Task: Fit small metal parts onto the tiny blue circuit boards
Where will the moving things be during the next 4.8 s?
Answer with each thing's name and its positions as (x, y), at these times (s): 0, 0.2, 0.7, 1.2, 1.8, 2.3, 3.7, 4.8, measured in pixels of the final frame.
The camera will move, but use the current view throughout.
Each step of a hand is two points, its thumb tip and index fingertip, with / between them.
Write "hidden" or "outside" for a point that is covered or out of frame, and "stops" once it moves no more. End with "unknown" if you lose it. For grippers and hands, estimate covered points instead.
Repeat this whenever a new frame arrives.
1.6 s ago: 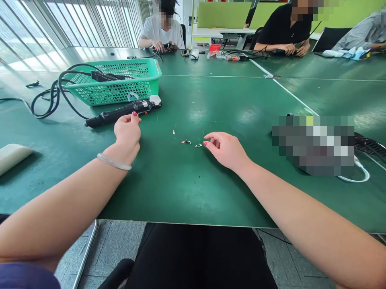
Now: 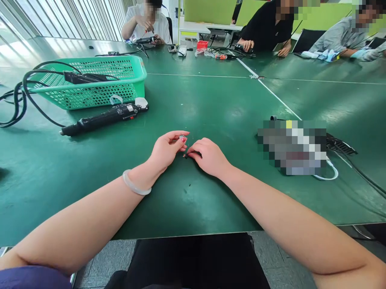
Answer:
tiny blue circuit board: (183, 138) (185, 139) (190, 142) (191, 143) (189, 142) (186, 137) (190, 143) (185, 137)
small metal part: (185, 155) (188, 149) (194, 133) hidden hidden hidden hidden hidden
left hand: (187, 136)/(188, 133) (192, 143)/(191, 135) (194, 151)/(196, 139) (193, 151)/(195, 136) (194, 146)/(197, 138) (189, 141)/(190, 135) (193, 143)/(188, 141) (187, 137)/(187, 133)
right hand: (188, 152)/(186, 156) (191, 149)/(190, 152) (194, 138)/(196, 143) (192, 140)/(195, 145) (190, 140)/(194, 146) (198, 148)/(196, 152) (194, 138)/(190, 137) (196, 144)/(194, 143)

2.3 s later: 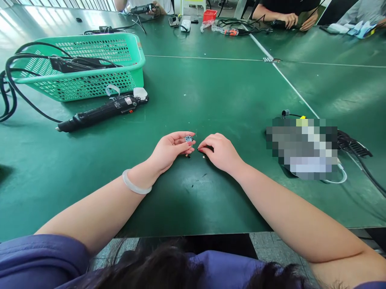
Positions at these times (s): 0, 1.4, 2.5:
tiny blue circuit board: (189, 139) (194, 146) (188, 138)
right hand: (201, 148)/(199, 152) (198, 141)/(194, 139) (200, 146)/(197, 145)

